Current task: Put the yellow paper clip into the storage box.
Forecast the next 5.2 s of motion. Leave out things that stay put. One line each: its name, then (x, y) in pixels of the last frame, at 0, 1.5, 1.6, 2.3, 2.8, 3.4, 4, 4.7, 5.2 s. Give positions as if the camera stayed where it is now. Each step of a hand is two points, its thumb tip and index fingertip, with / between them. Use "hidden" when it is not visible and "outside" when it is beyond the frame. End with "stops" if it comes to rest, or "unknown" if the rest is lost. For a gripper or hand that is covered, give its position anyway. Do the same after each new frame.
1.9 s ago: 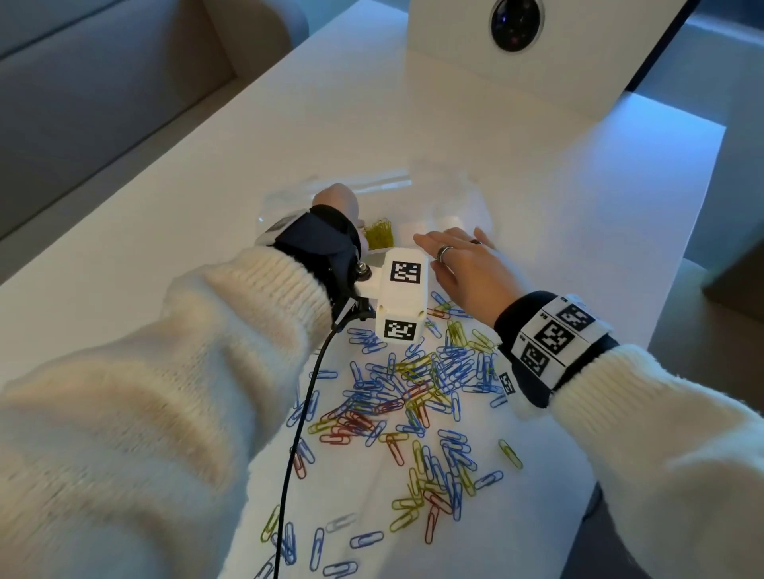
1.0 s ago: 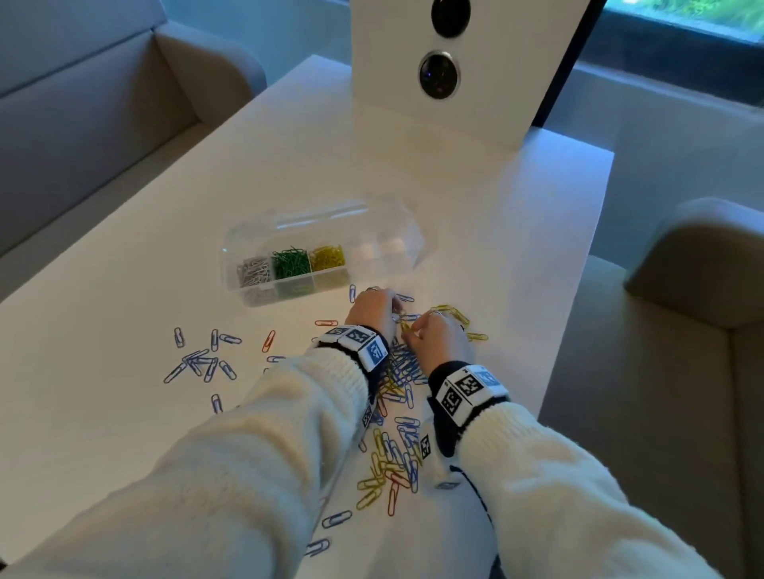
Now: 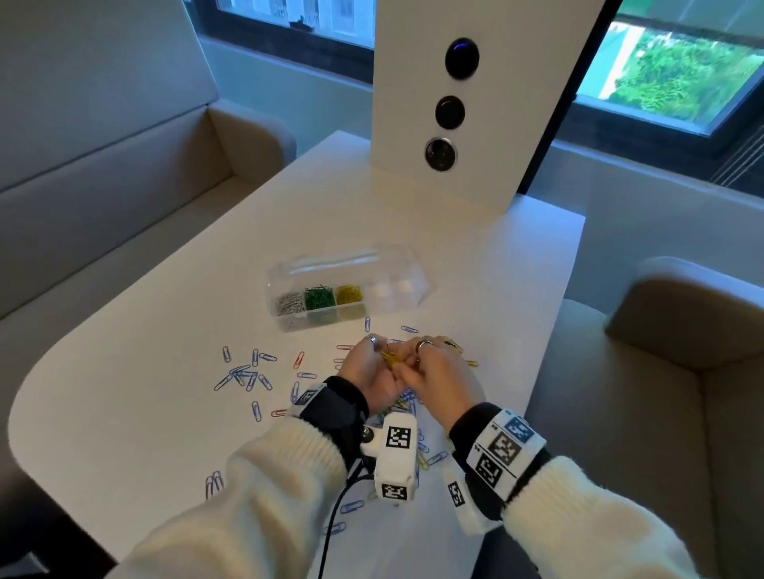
bunch of yellow paper clips: (389, 357) (423, 332) (428, 333) (443, 317) hidden hidden hidden (389, 344) (359, 378)
left hand: (389, 340)/(408, 345) (429, 326)/(424, 320) (429, 333)/(426, 323) (461, 309)/(461, 312) (446, 344)/(429, 338) (419, 336)/(418, 334) (428, 372)/(422, 365) (400, 337)/(400, 335) (379, 358)/(377, 357)
right hand: (395, 359)/(394, 356) (458, 350)/(459, 354) (462, 345)/(469, 340) (460, 323)/(468, 316) (458, 340)/(473, 340) (474, 342)/(476, 349) (445, 374)/(443, 372) (454, 349)/(467, 353) (427, 351)/(437, 358)

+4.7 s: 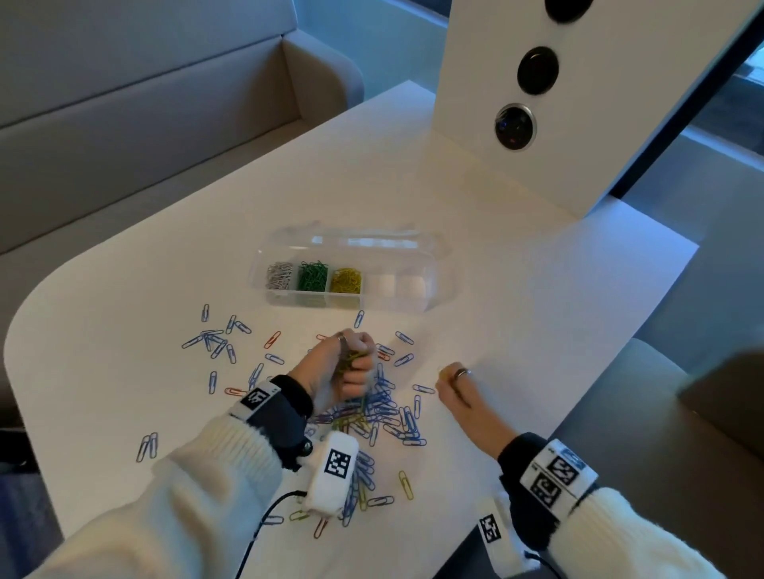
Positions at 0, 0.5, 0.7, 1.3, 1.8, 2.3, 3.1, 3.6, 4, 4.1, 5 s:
bunch of yellow paper clips: (349, 359) (279, 401) hidden hidden hidden hidden (263, 442) (282, 401) (291, 364) (293, 355) (345, 278)
left hand: (368, 354)/(363, 354) (308, 384)/(311, 380) (304, 411)/(319, 426) (319, 508)/(331, 471) (321, 486)/(318, 465) (317, 482)/(311, 466) (282, 415)/(306, 407) (296, 369)/(298, 386) (317, 345)/(345, 336) (315, 336)/(323, 333) (326, 251)/(333, 280)
right hand: (439, 383)/(450, 395) (390, 383)/(395, 398) (376, 426)/(371, 410) (400, 473)/(416, 467) (395, 475)/(405, 488) (384, 493)/(378, 480) (361, 473)/(356, 490) (265, 405)/(272, 406) (274, 367)/(284, 367) (270, 360)/(284, 353) (371, 310)/(377, 281)

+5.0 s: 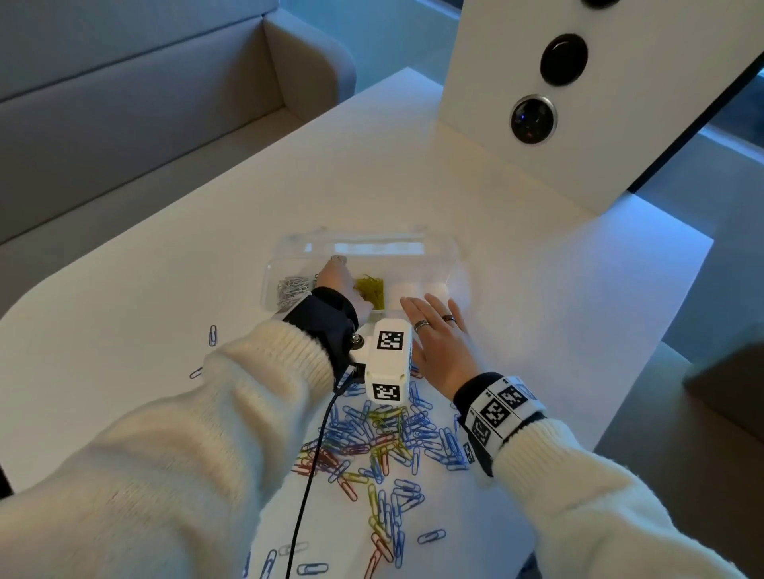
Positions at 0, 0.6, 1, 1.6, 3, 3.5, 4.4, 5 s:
small bunch of yellow paper clips: hidden hidden hidden (399, 420) (411, 445) (423, 440) (420, 447) (408, 450)
left hand: (351, 263)/(354, 292) (312, 404)/(325, 393) (366, 420)/(377, 399) (389, 415)/(396, 410) (382, 444)/(383, 431) (367, 430)/(360, 430) (404, 486)/(395, 459) (366, 429)/(361, 442)
right hand: (407, 327)/(406, 293) (392, 411)/(386, 406) (377, 429)/(385, 430) (402, 426)/(399, 430) (405, 449)/(410, 451) (425, 441)/(424, 448) (426, 446)/(423, 447) (420, 451)/(410, 444)

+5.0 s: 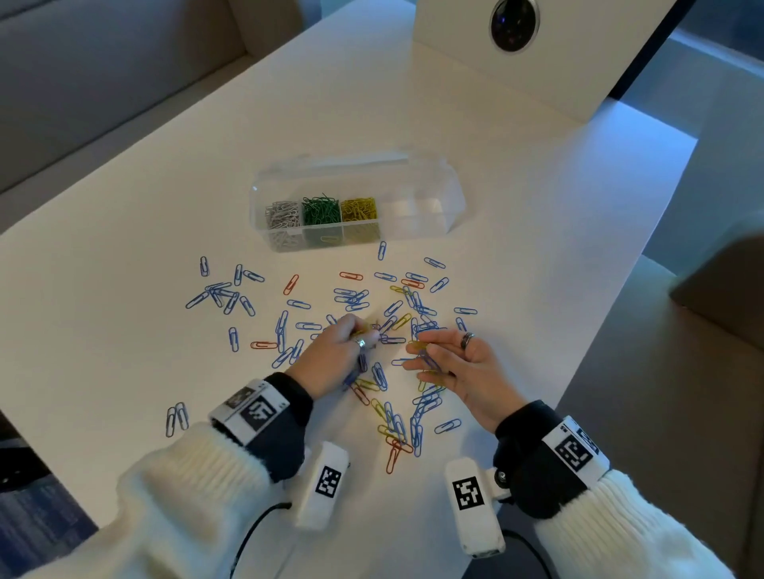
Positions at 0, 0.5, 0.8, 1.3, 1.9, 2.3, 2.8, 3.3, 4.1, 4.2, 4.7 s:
bunch of yellow paper clips: (363, 333) (357, 335) (347, 342) (332, 355) (346, 376) (350, 372) (355, 366) hidden hidden hidden (372, 388)
small bunch of yellow paper clips: (417, 346) (419, 343) (418, 344) (409, 336) (428, 337) (440, 338) hidden hidden hidden hidden hidden
left hand: (373, 332)/(369, 342) (355, 333)/(358, 341) (348, 309)/(332, 340) (347, 332)/(355, 344) (374, 378)/(364, 390) (378, 375)/(373, 371) (360, 368)/(366, 364) (387, 415)/(378, 392) (388, 401)/(380, 398) (380, 393)/(372, 397) (380, 391)/(381, 385)
right hand: (429, 346)/(419, 339) (428, 343)/(420, 334) (433, 334)/(418, 334) (421, 335)/(411, 331) (421, 348)/(435, 350) (429, 343)/(448, 349) (457, 377)/(464, 359) (417, 444)/(420, 438) (443, 416)/(457, 428) (450, 403)/(465, 418) (452, 360)/(434, 377)

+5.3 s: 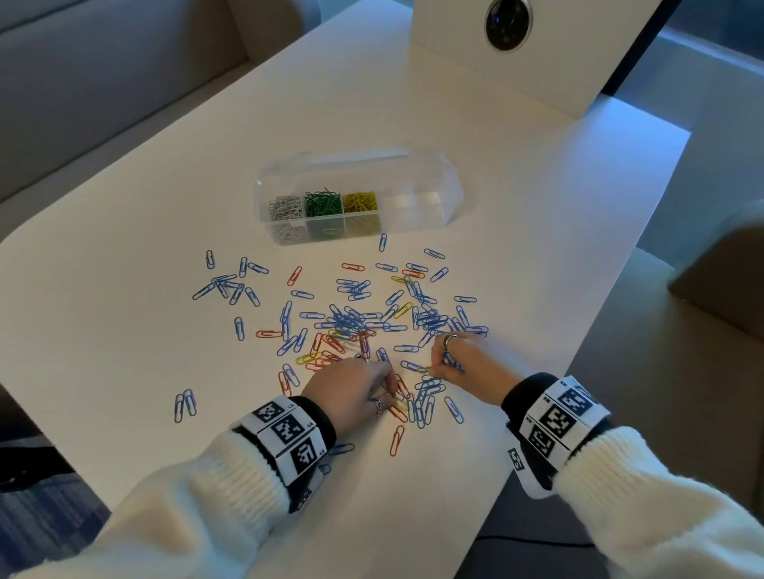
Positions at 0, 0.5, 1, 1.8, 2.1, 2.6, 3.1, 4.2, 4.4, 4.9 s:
bunch of yellow paper clips: (373, 371) (370, 373) (319, 329) hidden hidden hidden hidden hidden hidden (210, 310)
small bunch of yellow paper clips: hidden hidden (451, 299) hidden hidden hidden (408, 300) (447, 325) (454, 336) (456, 324)
left hand: (397, 390)/(397, 379) (392, 372)/(385, 375) (332, 301)/(328, 320) (321, 347)/(313, 338) (309, 324)/(307, 335) (310, 297)/(320, 315) (338, 333)/(338, 325) (337, 328)/(335, 323) (337, 329)/(333, 323) (220, 298)/(210, 304)
right hand: (427, 364)/(434, 367) (450, 322)/(460, 340) (440, 280)/(449, 307) (397, 306)/(408, 311) (410, 268)/(421, 283) (393, 280)/(401, 283) (404, 282)/(407, 290) (442, 307)/(454, 330) (451, 317)/(462, 344) (452, 305)/(463, 323)

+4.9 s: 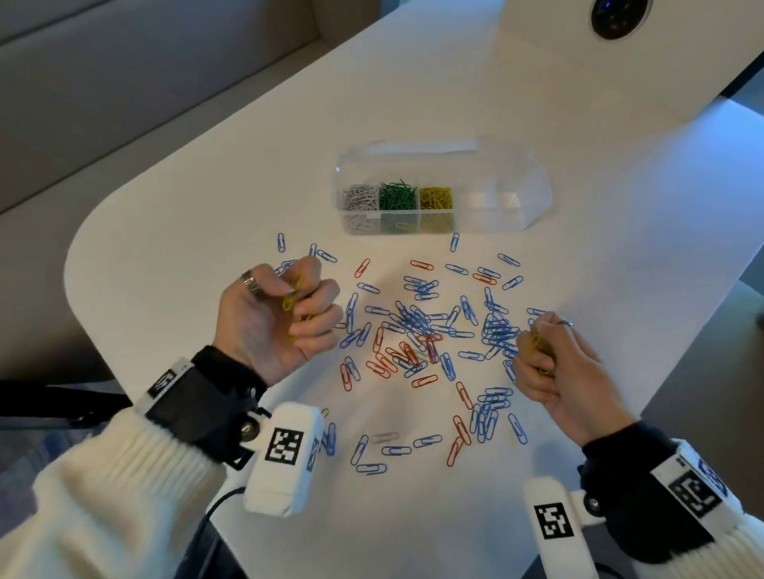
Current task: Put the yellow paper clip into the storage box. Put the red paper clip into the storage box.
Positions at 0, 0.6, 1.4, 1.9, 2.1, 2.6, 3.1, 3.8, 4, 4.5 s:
bunch of yellow paper clips: (291, 298) (348, 396) (241, 350) (271, 355) (318, 337) (415, 204) (432, 202) stops
left hand: (311, 291)/(299, 295) (379, 330)/(412, 325) (249, 325)/(292, 300) (285, 319)/(316, 311) (332, 299)/(369, 296) (420, 180)/(443, 171) (424, 152)/(420, 190) (347, 419)/(332, 346) (367, 537)/(348, 437) (445, 399)/(431, 337)
right hand: (535, 321)/(551, 343) (330, 352)/(331, 346) (308, 422)/(302, 403) (319, 343)/(329, 346) (322, 320)/(328, 320) (479, 241)/(490, 194) (486, 241)/(498, 191) (504, 457)/(508, 367) (467, 465)/(501, 415) (494, 395)/(500, 327)

